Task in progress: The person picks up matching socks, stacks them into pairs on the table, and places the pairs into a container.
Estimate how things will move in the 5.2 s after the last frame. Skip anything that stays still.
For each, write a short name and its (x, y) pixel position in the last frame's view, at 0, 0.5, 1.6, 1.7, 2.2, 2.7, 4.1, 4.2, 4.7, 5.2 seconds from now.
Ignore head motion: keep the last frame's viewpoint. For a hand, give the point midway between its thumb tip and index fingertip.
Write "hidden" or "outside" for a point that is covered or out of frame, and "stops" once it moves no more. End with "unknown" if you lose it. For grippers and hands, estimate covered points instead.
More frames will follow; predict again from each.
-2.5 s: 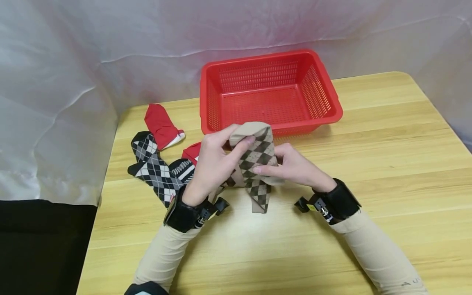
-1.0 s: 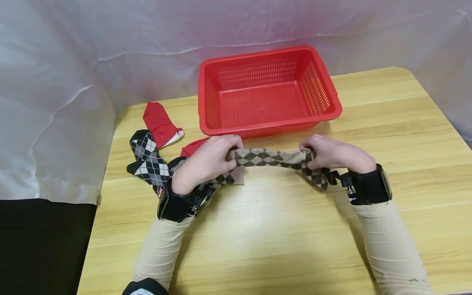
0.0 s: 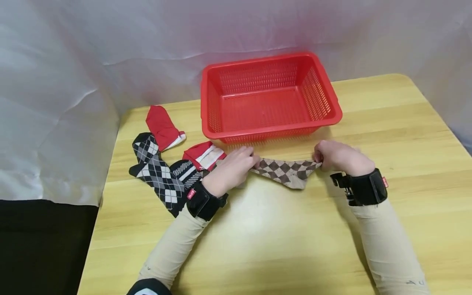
brown argyle sock: (292, 172) (291, 169) (293, 168) (293, 168) (290, 170) (279, 169) (285, 179) (285, 179) (285, 179) hidden
brown argyle sock: (227, 180) (227, 180) (227, 180) (227, 180) (225, 177) (221, 173) (256, 161) (257, 160) (269, 157) (286, 156)
left hand: (250, 166) (250, 177) (252, 171) (244, 167) (228, 170) (221, 170) (235, 171) (233, 171) (231, 169) (238, 166)
right hand: (322, 165) (312, 172) (312, 164) (311, 163) (288, 168) (277, 170) (279, 150) (282, 149) (307, 140) (330, 137)

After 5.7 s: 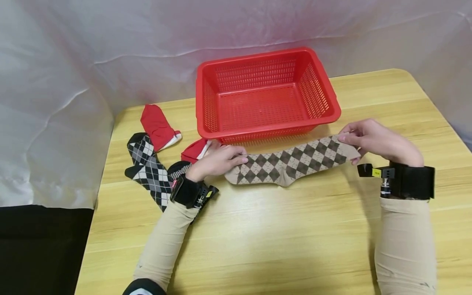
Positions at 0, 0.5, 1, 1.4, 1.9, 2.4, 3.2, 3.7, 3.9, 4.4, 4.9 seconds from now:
brown argyle sock: (291, 164) (291, 162) (290, 162) (289, 162) (284, 164) (273, 165) (270, 168) (265, 170) stops
left hand: (244, 162) (243, 159) (238, 158) (235, 157) (229, 157) (219, 152) (236, 172) (251, 179) (249, 180) (254, 182) (255, 181)
right hand: (336, 141) (332, 138) (332, 142) (330, 141) (325, 146) (315, 146) (283, 163) (268, 175) (269, 177) stops

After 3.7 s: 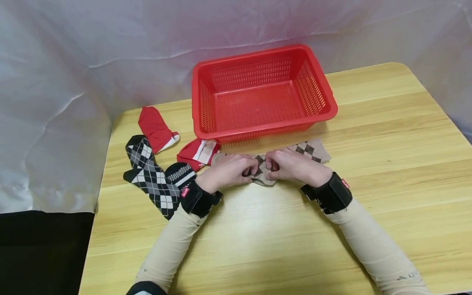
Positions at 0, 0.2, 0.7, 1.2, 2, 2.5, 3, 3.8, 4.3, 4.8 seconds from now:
left hand: (249, 178) (248, 179) (252, 181) (253, 180) (234, 177) (237, 158) (247, 159) (239, 161) (229, 162) (219, 161)
right hand: (266, 174) (268, 175) (269, 178) (270, 176) (287, 164) (284, 151) (274, 155) (269, 158) (280, 158) (299, 153)

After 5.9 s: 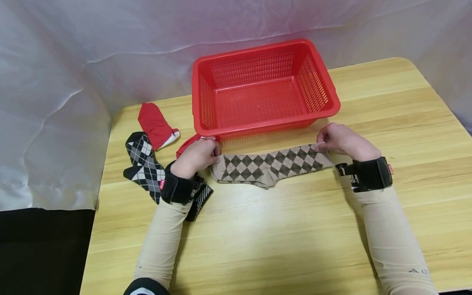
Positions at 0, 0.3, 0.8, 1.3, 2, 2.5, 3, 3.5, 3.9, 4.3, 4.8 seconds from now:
left hand: (216, 159) (215, 159) (241, 182) (240, 176) (230, 174) (225, 172) (226, 177) (236, 161) (239, 158) (236, 157) (234, 164)
right hand: (314, 149) (313, 146) (283, 172) (285, 173) (293, 168) (307, 162) (311, 161) (292, 156) (280, 154) (284, 152) (284, 156)

